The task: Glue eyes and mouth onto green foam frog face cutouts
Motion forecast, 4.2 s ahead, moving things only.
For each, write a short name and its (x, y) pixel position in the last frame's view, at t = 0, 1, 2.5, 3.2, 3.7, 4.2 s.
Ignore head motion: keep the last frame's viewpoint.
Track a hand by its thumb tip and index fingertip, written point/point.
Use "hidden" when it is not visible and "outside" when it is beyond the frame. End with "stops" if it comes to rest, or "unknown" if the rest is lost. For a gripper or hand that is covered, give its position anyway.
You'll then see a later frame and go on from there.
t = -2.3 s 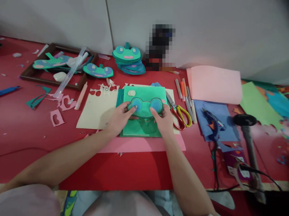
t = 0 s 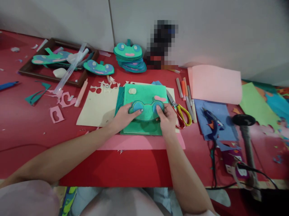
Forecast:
left hand: (142, 109)/(141, 107) (141, 107)/(140, 107) (140, 108)/(138, 107) (139, 105)/(138, 111) stops
right hand: (158, 106)/(158, 108) (156, 106)/(157, 106) (157, 106)/(157, 108) (158, 106)/(157, 109) (158, 106)/(157, 104) (163, 106)/(165, 104)

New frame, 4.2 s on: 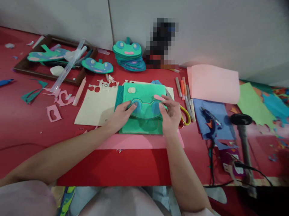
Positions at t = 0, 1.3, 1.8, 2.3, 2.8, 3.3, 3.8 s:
right hand: (162, 105)/(164, 103) (162, 105)/(164, 106) (157, 105)/(158, 102) (159, 104)/(159, 105) (159, 105)/(164, 100) (162, 106)/(163, 104) (163, 105)/(163, 104)

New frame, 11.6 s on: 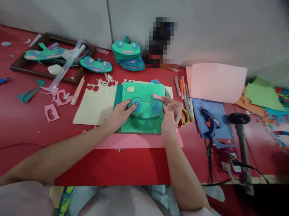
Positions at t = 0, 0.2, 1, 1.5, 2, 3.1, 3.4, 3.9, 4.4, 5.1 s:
dark blue hot glue gun: (210, 119) (210, 119) (210, 119) (210, 119) (210, 119) (238, 118) (228, 108) (196, 97) (167, 100) (159, 102)
left hand: (137, 104)/(132, 110) (137, 104)/(132, 110) (137, 108)/(136, 99) (137, 111)/(140, 109) (139, 114)/(140, 107) (140, 116)/(139, 107) (139, 116)/(137, 109) (138, 115)/(137, 111) (137, 113)/(136, 113) (130, 103)/(129, 105)
right hand: (166, 106)/(170, 107) (166, 105)/(168, 105) (156, 110)/(160, 103) (159, 109)/(161, 105) (216, 127)/(220, 130) (227, 121)/(237, 125) (211, 116)/(231, 119) (185, 103)/(194, 105) (162, 106)/(171, 104) (157, 111)/(166, 105)

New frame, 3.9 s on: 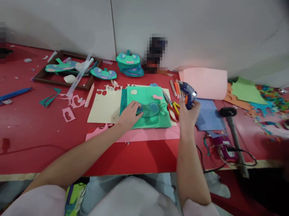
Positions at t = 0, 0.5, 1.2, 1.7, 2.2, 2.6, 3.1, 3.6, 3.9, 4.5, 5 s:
dark blue hot glue gun: (188, 93) (166, 98) (159, 101) (157, 101) (155, 101) (155, 101) (156, 102) (158, 102) (160, 101) stops
left hand: (142, 113)/(141, 109) (142, 110)/(140, 111) (135, 104)/(134, 105) stops
right hand: (181, 99)/(188, 101) (162, 104)/(170, 102) (159, 108)/(165, 103) (159, 109)/(163, 103) (158, 109)/(161, 103) (158, 109)/(161, 103) (159, 109)/(160, 103) (161, 108)/(163, 103) (164, 109)/(165, 102) stops

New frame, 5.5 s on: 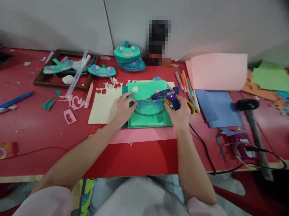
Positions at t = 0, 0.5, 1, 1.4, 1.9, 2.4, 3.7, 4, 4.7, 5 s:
dark blue hot glue gun: (168, 95) (168, 94) (163, 97) (162, 98) (170, 95) (169, 94) (170, 92) (183, 93) (181, 95) (180, 96)
right hand: (166, 104)/(174, 96) (165, 103)/(174, 96) (163, 105)/(169, 98) (164, 105)/(168, 98) (169, 103)/(176, 95) (167, 102)/(176, 96) (166, 101)/(175, 96) (178, 98)/(186, 96) (181, 99)/(188, 98) (181, 98)/(190, 96)

